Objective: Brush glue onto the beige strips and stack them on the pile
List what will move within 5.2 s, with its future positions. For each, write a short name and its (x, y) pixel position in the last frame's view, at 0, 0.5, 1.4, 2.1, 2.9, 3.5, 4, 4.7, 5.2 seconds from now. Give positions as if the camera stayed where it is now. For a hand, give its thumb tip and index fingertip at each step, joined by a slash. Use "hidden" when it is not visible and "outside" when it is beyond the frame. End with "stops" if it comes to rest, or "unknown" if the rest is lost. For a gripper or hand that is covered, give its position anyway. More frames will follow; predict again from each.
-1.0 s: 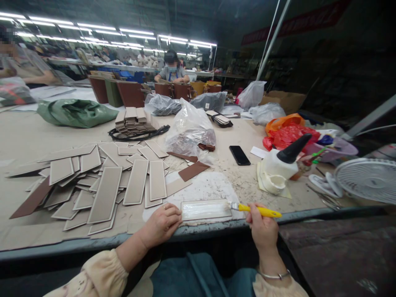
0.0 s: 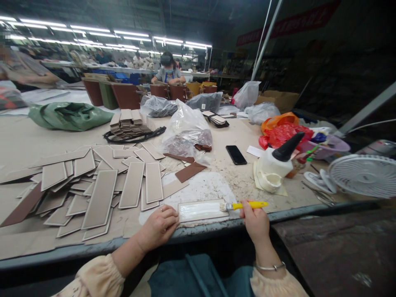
beige strip: (174, 186) (174, 186) (174, 186) (185, 181) (167, 165) (163, 174) (167, 178) (174, 184) (183, 181)
left hand: (178, 222)/(180, 226) (178, 222)/(179, 226) (173, 200)/(174, 191) (177, 192)/(181, 179) (171, 164)/(167, 155) (163, 177)/(164, 165) (166, 184)/(167, 174) (175, 187)/(172, 182) (185, 185)/(186, 184)
right hand: (243, 199)/(242, 217) (242, 202)/(242, 216) (245, 200)/(242, 201) (246, 200)/(242, 200) (242, 203)/(239, 198) (238, 204)/(235, 199) stops

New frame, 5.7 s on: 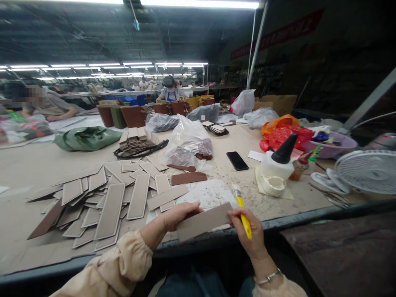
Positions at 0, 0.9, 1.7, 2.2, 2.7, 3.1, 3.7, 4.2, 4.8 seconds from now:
yellow-handled glue brush: (243, 212) (237, 208) stops
left hand: (200, 202)/(204, 217) (179, 231)/(185, 230) (181, 232)/(185, 233) stops
right hand: (232, 214)/(234, 217) (226, 211)/(229, 212) (225, 209)/(227, 211) stops

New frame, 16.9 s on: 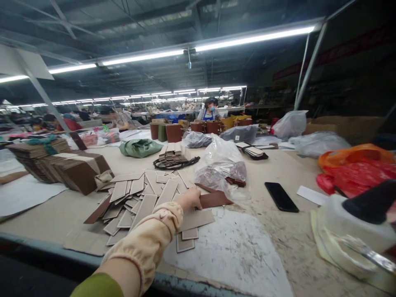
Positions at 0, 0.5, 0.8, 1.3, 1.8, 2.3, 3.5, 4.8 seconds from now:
yellow-handled glue brush: hidden hidden (299, 276) (233, 255) (234, 254) (281, 265) (251, 263) (269, 270)
brown panel with cream back: (214, 200) (220, 243) (235, 269) (228, 262) stops
left hand: (200, 209)/(200, 200) (197, 239)/(201, 241) (210, 277)/(213, 270) (203, 271)/(208, 272) (203, 270)/(208, 275) (202, 270)/(208, 274) (203, 270)/(207, 277) (204, 271)/(205, 278)

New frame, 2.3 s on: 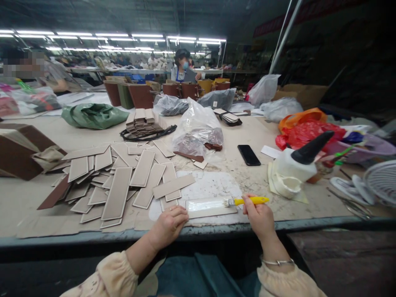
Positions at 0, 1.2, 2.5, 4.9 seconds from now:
yellow-handled glue brush: (246, 201) (225, 205) (238, 206) hidden
left hand: (186, 219)/(191, 220) (187, 219)/(190, 222) (187, 219)/(189, 223) (155, 193)/(155, 193)
right hand: (245, 196)/(244, 213) (223, 201)/(224, 217) (235, 202)/(237, 219) unknown

